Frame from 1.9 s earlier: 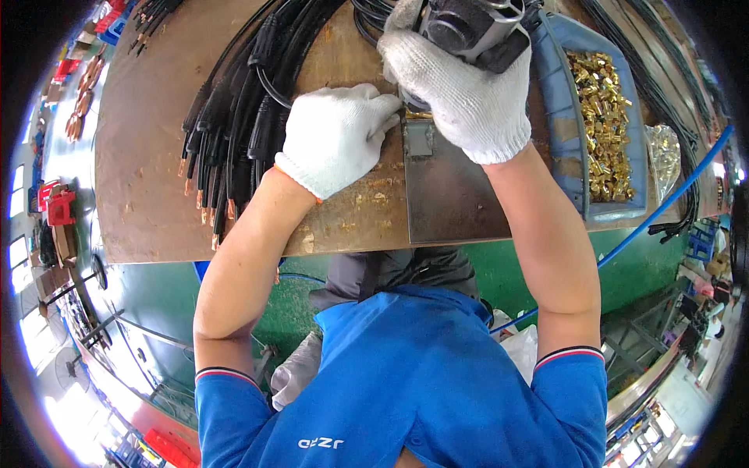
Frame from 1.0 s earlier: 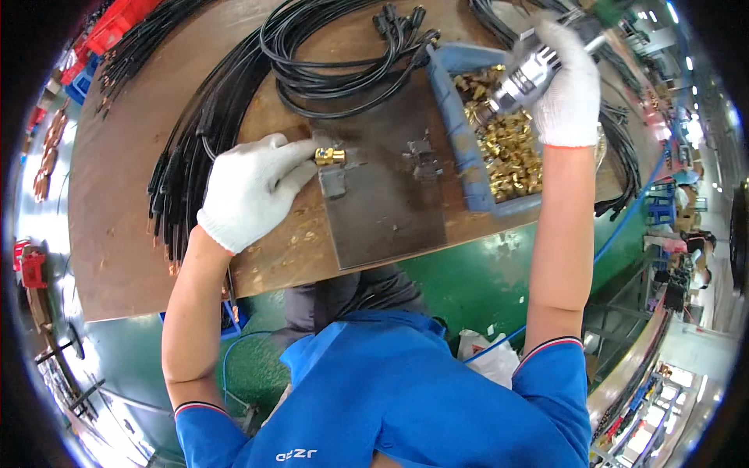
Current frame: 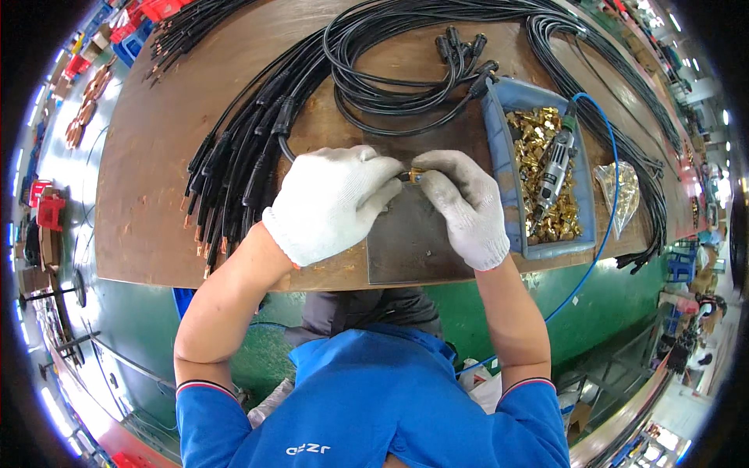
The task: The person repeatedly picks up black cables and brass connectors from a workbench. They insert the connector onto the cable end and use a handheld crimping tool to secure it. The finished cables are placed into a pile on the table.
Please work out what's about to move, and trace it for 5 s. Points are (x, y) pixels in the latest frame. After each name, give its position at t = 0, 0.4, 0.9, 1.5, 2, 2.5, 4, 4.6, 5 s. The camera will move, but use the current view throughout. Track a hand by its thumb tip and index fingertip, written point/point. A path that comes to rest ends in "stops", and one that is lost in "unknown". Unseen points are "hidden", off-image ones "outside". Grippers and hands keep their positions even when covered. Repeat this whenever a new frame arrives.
black cable with rubber sleeve: (284, 146) (298, 137) (338, 133) (339, 185) (355, 202) (366, 208) (347, 60) (320, 68) (345, 156)
brass connector: (415, 175) (431, 179) (486, 149) (409, 214) (405, 221) (397, 215) hidden hidden (381, 171)
left hand: (390, 189)/(395, 171) (381, 191)/(393, 162) (309, 136)/(328, 106) (338, 210)/(347, 161) (340, 219)/(364, 184) (347, 221)/(376, 190) (395, 70)/(398, 82) (353, 85)/(362, 81) (300, 99)/(353, 119)
right hand: (425, 179)/(415, 165) (443, 171)/(430, 163) (505, 145)/(482, 136) (414, 240)/(418, 208) (408, 241)/(415, 212) (404, 231)/(411, 211) (390, 62)/(364, 91) (362, 81)/(344, 83) (373, 181)/(380, 141)

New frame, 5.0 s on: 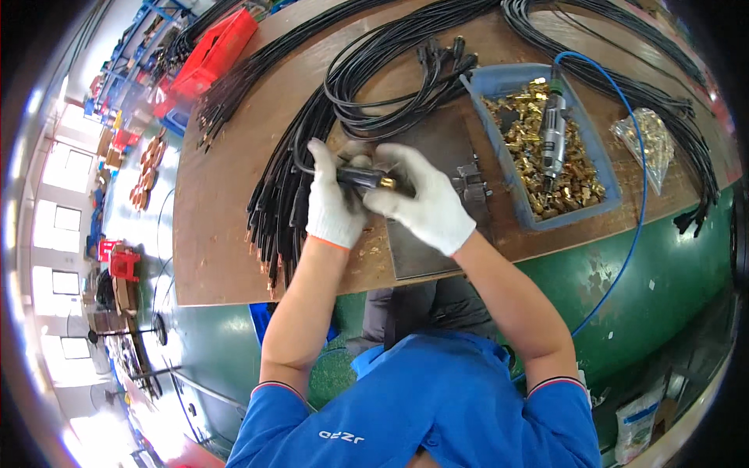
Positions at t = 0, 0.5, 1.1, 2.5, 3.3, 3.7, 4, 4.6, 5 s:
black cable with rubber sleeve: (353, 177) (346, 213) hidden hidden hidden hidden hidden hidden hidden
black cable with rubber sleeve: hidden hidden hidden (340, 168) (306, 179) (308, 178) (302, 178) (307, 180) (308, 183)
brass connector: (386, 183) (361, 220) hidden hidden hidden hidden hidden hidden hidden
left hand: (309, 142)/(358, 147) (321, 174)/(360, 169) (298, 215)/(318, 206) (397, 227)/(408, 206) (366, 223)/(377, 208) (366, 223)/(377, 209) (360, 221)/(367, 206) (370, 219)/(374, 207) (372, 215)/(387, 196)
right hand: (373, 190)/(378, 158) (345, 233)/(344, 197) (403, 174)/(400, 163) (410, 234)/(413, 228) (427, 218)/(433, 218) (382, 217)/(401, 226) (452, 211)/(457, 211) (545, 192)/(528, 179) (560, 136)/(548, 135)

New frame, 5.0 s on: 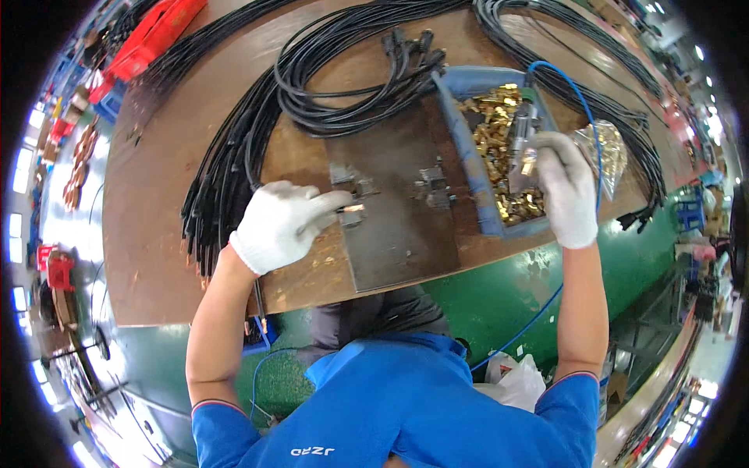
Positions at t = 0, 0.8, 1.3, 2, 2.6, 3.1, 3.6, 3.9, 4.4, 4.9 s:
silver pneumatic driver with blue hose: (523, 129) (523, 129) (523, 129) (523, 129) (523, 129) (523, 129) (523, 129) (537, 127) (568, 118) (372, 131)
brass connector: (528, 161) (380, 185) (380, 187) (356, 201) (349, 188) (349, 191) (359, 189) stops
left hand: (328, 220)/(345, 200) (327, 206)/(347, 178) (331, 209)/(352, 181) (335, 217)/(336, 197) (328, 205)/(327, 193) (332, 208)/(330, 197) (334, 205)/(331, 198) (340, 199)/(336, 193) stops
right hand: (539, 149)/(525, 146) (395, 180)/(377, 173) (392, 181)/(374, 175) (365, 198)/(361, 189) (357, 186)/(360, 176) (357, 186)/(359, 177) (411, 160)/(419, 146) (522, 140)/(546, 109) (594, 82)/(574, 67) (355, 119)/(357, 91)

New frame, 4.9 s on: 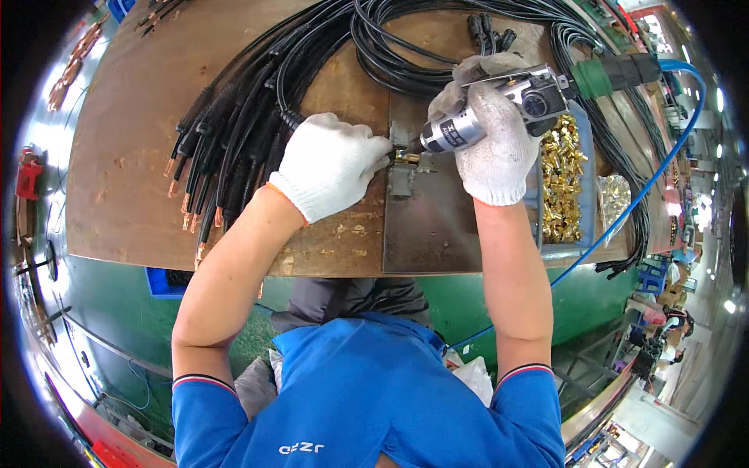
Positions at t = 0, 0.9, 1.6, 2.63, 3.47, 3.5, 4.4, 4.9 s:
silver pneumatic driver with blue hose: (491, 115) (468, 103) (606, 155) (573, 168) stops
black cable with rubber sleeve: (290, 118) (288, 117) (284, 106) (323, 97) (312, 88) (313, 80) (366, 157) (376, 171)
brass connector: (407, 157) (402, 158) (403, 152) hidden (437, 166) (441, 163) (424, 191) (420, 188)
left hand: (378, 160)/(379, 148) (363, 162)/(371, 152) (372, 152)/(376, 142) (373, 148)/(392, 125) (385, 175)/(407, 139) (382, 175)/(408, 133) (344, 171)/(369, 128) (356, 185)/(383, 147)
right hand: (477, 92)/(487, 65) (396, 117)/(415, 93) (606, 116)/(604, 115) (412, 144)/(409, 130) (451, 163)/(426, 150) (456, 162)/(431, 149) (418, 219)/(431, 182) (421, 214)/(433, 188)

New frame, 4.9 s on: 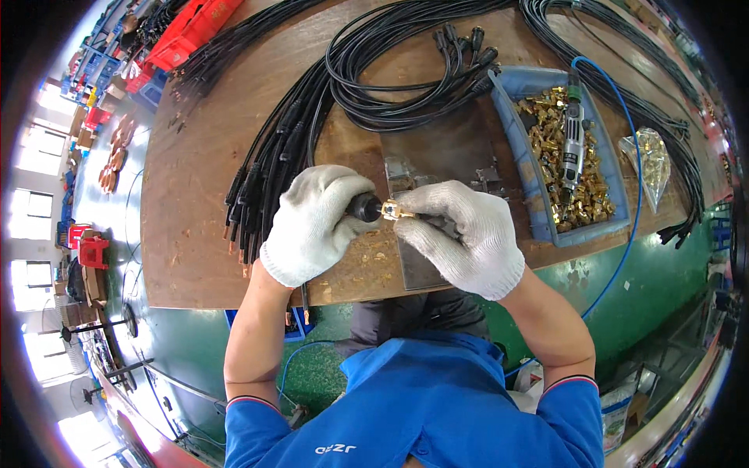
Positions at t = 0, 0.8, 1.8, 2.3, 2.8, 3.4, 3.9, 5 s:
black cable with rubber sleeve: (363, 206) (387, 195) (389, 196) (386, 129) (379, 101) (389, 110) (357, 167) hidden
brass connector: (394, 211) (403, 194) (405, 195) (404, 159) (403, 131) hidden hidden hidden
left hand: (361, 220)/(367, 186) (374, 213)/(383, 183) (371, 213)/(383, 180) (358, 160)/(360, 109) (371, 47)/(402, 79) (417, 108)/(430, 108) (301, 127)/(357, 135) (298, 266)/(306, 247)
right hand: (402, 232)/(404, 208) (412, 207)/(414, 194) (413, 204)/(415, 191) (423, 109)/(417, 110) (432, 78)/(411, 88) (402, 103)/(386, 105) (389, 177)/(398, 144) (409, 213)/(398, 205)

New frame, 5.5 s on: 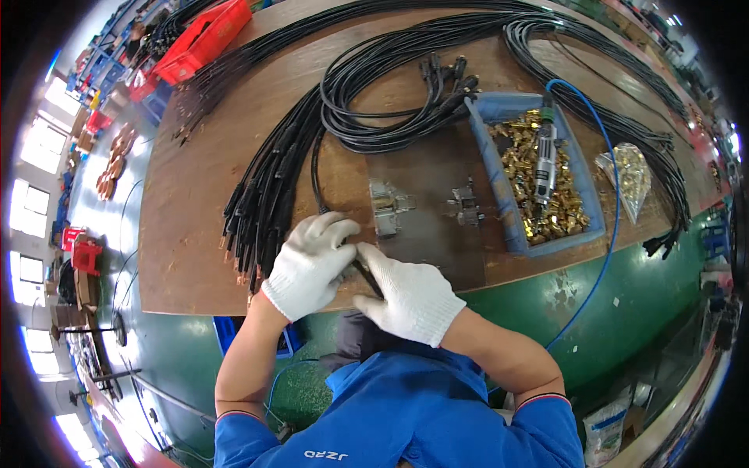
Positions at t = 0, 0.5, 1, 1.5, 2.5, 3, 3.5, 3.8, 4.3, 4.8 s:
black cable with rubber sleeve: (324, 211) (282, 190) (273, 205) (286, 203) (293, 203) (293, 204) (291, 204) (290, 205) (291, 201) (294, 201)
brass connector: hidden hidden hidden hidden (417, 199) (415, 201) (402, 207) (391, 207) stops
left hand: (341, 267)/(352, 251) (319, 242)/(334, 227) (334, 250)/(338, 237) (344, 238)/(367, 221) (352, 228)/(389, 194) (357, 228)/(391, 196) (366, 225)/(383, 203) (368, 223)/(370, 210) (358, 222)/(370, 203) (360, 220)/(373, 200)
right hand: (357, 297)/(366, 248) (379, 254)/(388, 246) (457, 173)/(458, 169) (494, 164)/(492, 158) (436, 196)/(424, 185) (433, 199)/(421, 188) (413, 208)/(407, 197) (401, 216)/(396, 206) (393, 202)/(391, 193) (396, 201)/(395, 194)

